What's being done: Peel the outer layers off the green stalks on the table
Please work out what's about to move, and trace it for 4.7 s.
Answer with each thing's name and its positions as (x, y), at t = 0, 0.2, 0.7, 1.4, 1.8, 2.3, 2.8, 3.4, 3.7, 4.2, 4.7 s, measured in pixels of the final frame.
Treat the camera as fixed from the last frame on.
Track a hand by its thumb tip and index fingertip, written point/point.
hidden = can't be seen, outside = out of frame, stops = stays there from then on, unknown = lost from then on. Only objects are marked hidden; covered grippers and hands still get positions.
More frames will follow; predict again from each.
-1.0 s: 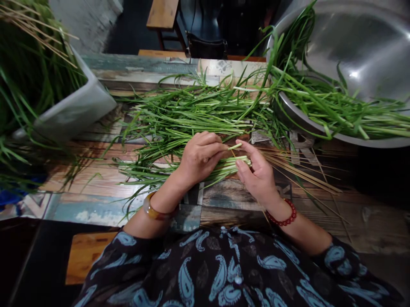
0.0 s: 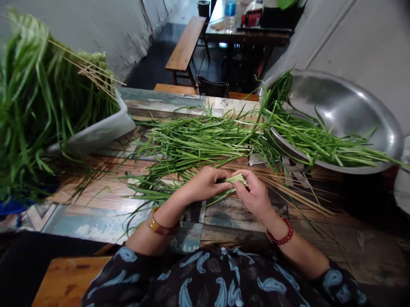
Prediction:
bunch of green chive stalks: (219, 194) (209, 196) (207, 193) (220, 191) (220, 191) (220, 191) (220, 192) (221, 193) (220, 192) (220, 192) (211, 193)
single green chive stalk: hidden hidden (216, 160) (235, 168) (233, 168) (233, 168) (233, 168) (235, 172) (236, 171) (237, 173) hidden
left hand: (235, 187)/(229, 191) (222, 173)/(224, 175) (213, 157)/(212, 161) (231, 170)/(233, 172) (232, 170)/(230, 174) (233, 170)/(231, 175) (232, 171)/(231, 174) (234, 175)/(232, 181) (235, 174)/(235, 175) (235, 175)/(235, 178) (219, 163)/(222, 166)

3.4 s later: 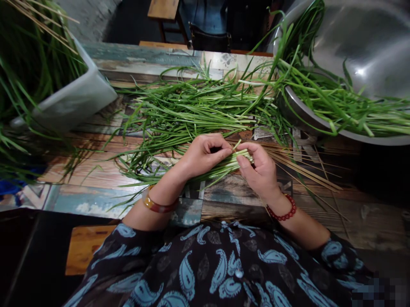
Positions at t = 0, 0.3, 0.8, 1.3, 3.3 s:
bunch of green chive stalks: (219, 171) (218, 170) (218, 170) (208, 171) (217, 170)
left hand: (233, 151)/(231, 157) (235, 149)/(235, 151) (236, 150)/(235, 154) (217, 137)/(220, 140) (229, 147)/(230, 152)
right hand: (238, 157)/(236, 147) (239, 157)/(240, 136) (239, 157)/(238, 146) (234, 162)/(232, 156) (237, 159)/(232, 148)

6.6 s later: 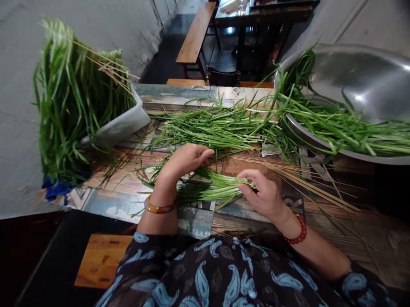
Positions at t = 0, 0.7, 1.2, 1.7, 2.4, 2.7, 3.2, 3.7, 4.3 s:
bunch of green chive stalks: (211, 187) (214, 202) (205, 192) (210, 192) (212, 184) (217, 194) (206, 191) (209, 187) (196, 187)
thin bamboo skewer: hidden hidden hidden hidden (272, 214) (265, 224) (254, 220) (252, 221) (247, 218)
left hand: (213, 152)/(208, 164) (227, 192)/(231, 175) (239, 176)/(229, 179) (245, 183)/(234, 179) (246, 164)/(231, 174) (246, 177)/(227, 183) (224, 145)/(226, 149) (236, 147)/(234, 150) (208, 156)/(213, 156)
right hand: (241, 184)/(239, 177) (241, 190)/(237, 183) (241, 178)/(237, 180) (244, 174)/(245, 185) (242, 171)/(244, 183) (237, 175)/(239, 170) (236, 171)/(234, 176) (235, 170)/(234, 176) (228, 166)/(229, 169)

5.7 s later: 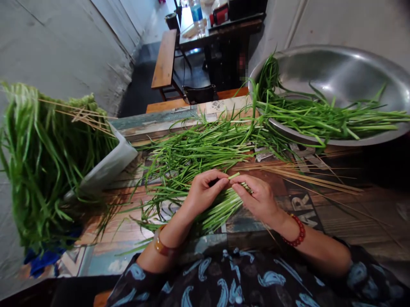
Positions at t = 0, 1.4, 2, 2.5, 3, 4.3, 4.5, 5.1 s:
bunch of green chive stalks: (219, 210) (221, 214) (222, 216) (221, 214) (220, 216) (208, 202) (204, 192) (209, 184)
thin bamboo skewer: (268, 230) (266, 235) (266, 235) (265, 234) (260, 227) (270, 245) (268, 240) (295, 261)
single green chive stalk: (232, 177) (234, 182) (236, 185) (237, 187) hidden hidden hidden hidden
left hand: (229, 180)/(231, 184) (229, 184)/(232, 187) (231, 188)/(233, 195) (233, 188)/(236, 191) (231, 188)/(232, 193) (179, 212)/(182, 183) (141, 210)/(136, 180) (200, 294)/(203, 267)
right hand: (235, 186)/(229, 186) (236, 186)/(232, 188) (232, 188)/(236, 183) (235, 188)/(237, 186) (233, 185)/(233, 180) (234, 185)/(234, 181) (239, 181)/(240, 175) unknown

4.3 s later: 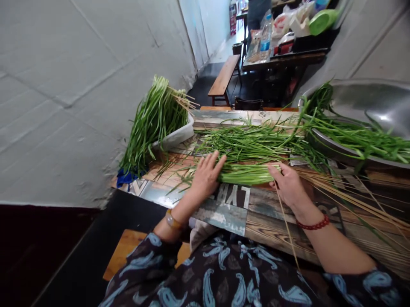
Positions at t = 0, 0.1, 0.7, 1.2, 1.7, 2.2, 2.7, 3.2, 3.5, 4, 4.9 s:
bunch of green chive stalks: (240, 175) (240, 165) (250, 155) (261, 145) (229, 175) (238, 188) (238, 189) (243, 190) (246, 190) (247, 189) (237, 189)
thin bamboo skewer: (286, 222) (286, 215) (309, 224) (342, 238) (288, 230) (288, 230) (285, 213) hidden hidden hidden (296, 219)
left hand: (213, 177)/(223, 156) (191, 165)/(195, 142) (220, 230)/(228, 212) (209, 163)/(214, 155) (165, 155)/(170, 142) (267, 189)/(271, 174) (272, 177)/(265, 184) (275, 179)/(261, 189) (275, 175)/(263, 190) (276, 175)/(268, 192) (253, 154)/(254, 155)
right hand: (267, 165)/(266, 166) (274, 160)/(273, 160) unknown

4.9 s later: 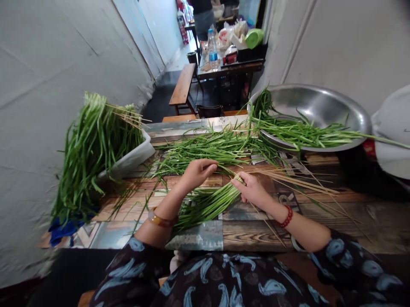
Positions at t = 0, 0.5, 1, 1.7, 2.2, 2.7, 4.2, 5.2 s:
bunch of green chive stalks: (209, 205) (212, 202) (213, 200) (217, 191) (221, 190) (224, 191) (224, 194) (218, 195)
thin bamboo skewer: (265, 219) (257, 216) (259, 218) hidden hidden (263, 205) (261, 207) (260, 209)
single green chive stalk: (224, 169) (229, 169) (223, 165) (225, 166) (228, 169) (232, 170) (232, 172) (227, 181)
left hand: (217, 166)/(220, 165) (221, 166)/(220, 168) (218, 163)/(218, 165) (224, 168)/(227, 171) (228, 171)/(231, 172) (230, 172)/(235, 172) (231, 176)/(233, 179) (219, 172)/(224, 173)
right hand: (231, 180)/(234, 183) (232, 181)/(232, 184) (235, 178)/(234, 181) (235, 172)/(233, 174) (237, 176)/(233, 177) (236, 173)/(233, 177) (234, 177)/(233, 167) (235, 181)/(233, 178)

